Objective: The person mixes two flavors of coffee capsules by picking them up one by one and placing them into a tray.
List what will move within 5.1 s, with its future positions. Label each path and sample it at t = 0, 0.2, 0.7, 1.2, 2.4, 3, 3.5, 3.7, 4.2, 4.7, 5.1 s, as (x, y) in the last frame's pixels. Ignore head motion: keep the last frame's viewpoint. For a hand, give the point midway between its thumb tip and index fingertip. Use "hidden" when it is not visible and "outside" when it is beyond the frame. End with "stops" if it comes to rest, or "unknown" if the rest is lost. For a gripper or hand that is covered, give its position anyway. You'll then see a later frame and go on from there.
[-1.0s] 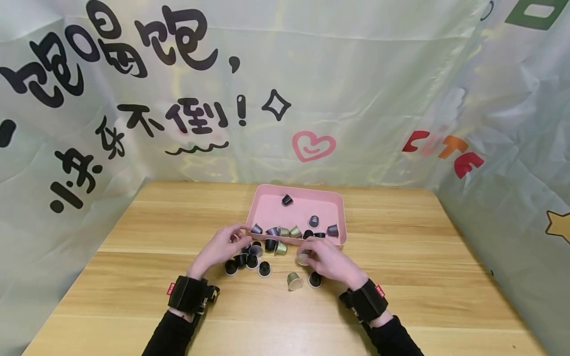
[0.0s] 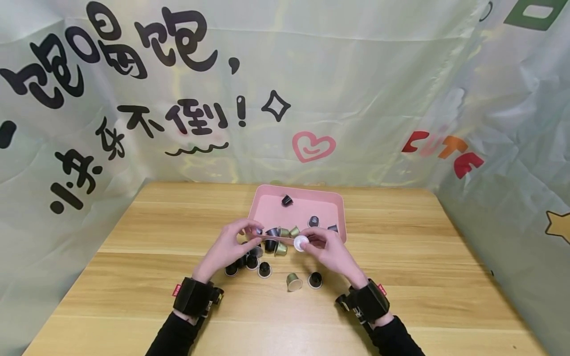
silver coffee capsule: (301, 242) (301, 242) (303, 238) (321, 212) hidden (327, 216) stops
left hand: (266, 238) (272, 241) (278, 244) (278, 243) (279, 244) (273, 246) (261, 239) stops
right hand: (305, 243) (304, 243) (307, 237) (324, 212) (328, 223) (317, 274) (316, 281) (314, 283) (315, 284) (315, 280) (314, 277)

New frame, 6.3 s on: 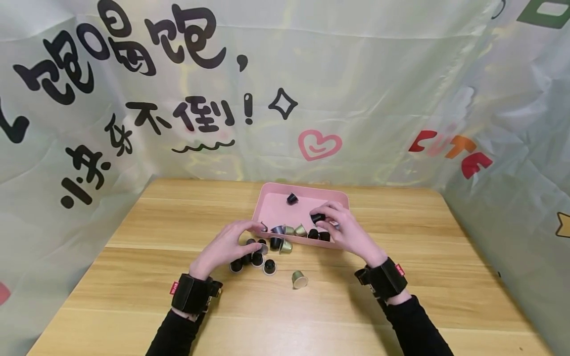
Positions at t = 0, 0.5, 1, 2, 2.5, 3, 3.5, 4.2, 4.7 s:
black coffee capsule: (318, 218) (319, 204) (324, 193) (325, 198) (326, 204) stops
left hand: (267, 239) (267, 239) (267, 239) (266, 244) (264, 246) (261, 251) (256, 254) (311, 281) (305, 286)
right hand: (319, 221) (321, 206) (324, 195) (325, 199) (328, 204) (333, 203) (336, 215) (344, 213) (342, 214)

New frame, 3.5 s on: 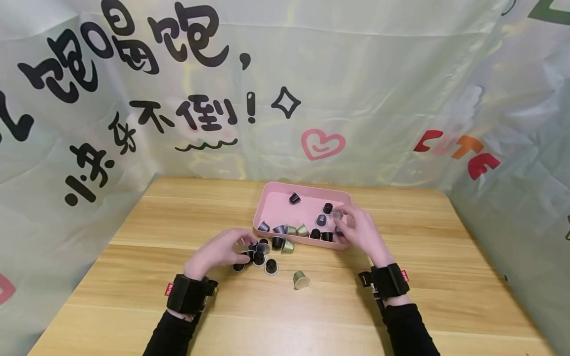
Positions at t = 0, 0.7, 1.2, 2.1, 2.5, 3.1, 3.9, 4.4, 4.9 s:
left hand: (257, 254) (313, 282) (307, 287) (308, 288) (307, 285) (305, 281) stops
right hand: (339, 216) (347, 213) (345, 214) (343, 217) (340, 218) (337, 220) (332, 226) (327, 234) (326, 235)

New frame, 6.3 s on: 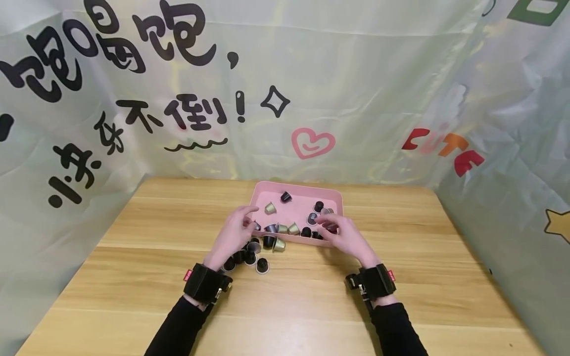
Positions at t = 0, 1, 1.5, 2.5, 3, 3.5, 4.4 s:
black coffee capsule: (262, 265) (262, 265) (262, 265) (264, 269) (271, 254) (289, 236) (294, 219)
right hand: (321, 227) (286, 251) (268, 268) (268, 274) (271, 255) (290, 238) (304, 216)

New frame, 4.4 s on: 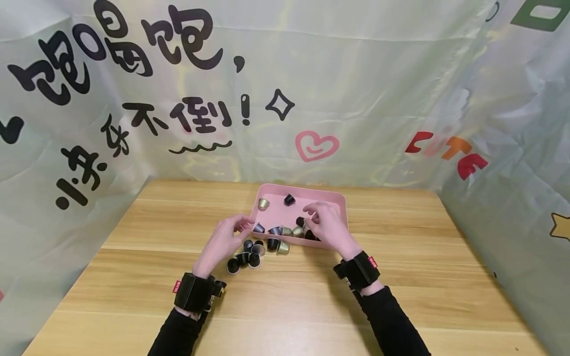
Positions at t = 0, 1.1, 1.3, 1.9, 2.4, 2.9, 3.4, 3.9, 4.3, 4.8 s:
left hand: (257, 227) (259, 231) (260, 231) (262, 233) (268, 240) (270, 243) (272, 243) (270, 252) stops
right hand: (308, 218) (314, 222) (313, 223) (310, 226) (305, 232) stops

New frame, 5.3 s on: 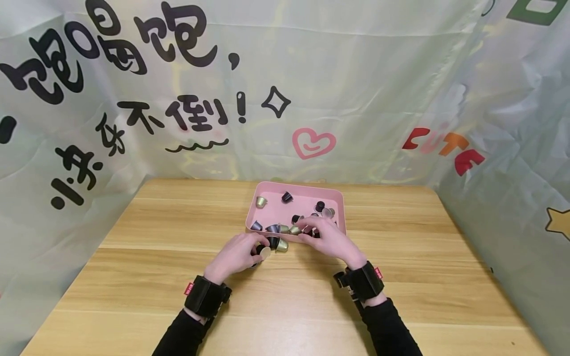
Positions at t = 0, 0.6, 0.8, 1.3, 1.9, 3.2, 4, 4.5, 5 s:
dark coffee capsule with foil lid: (264, 251) (265, 256) (265, 255) (268, 248) (270, 246) (265, 230) stops
left hand: (269, 254) (273, 258) (273, 257) (278, 249) (278, 246) (271, 232) stops

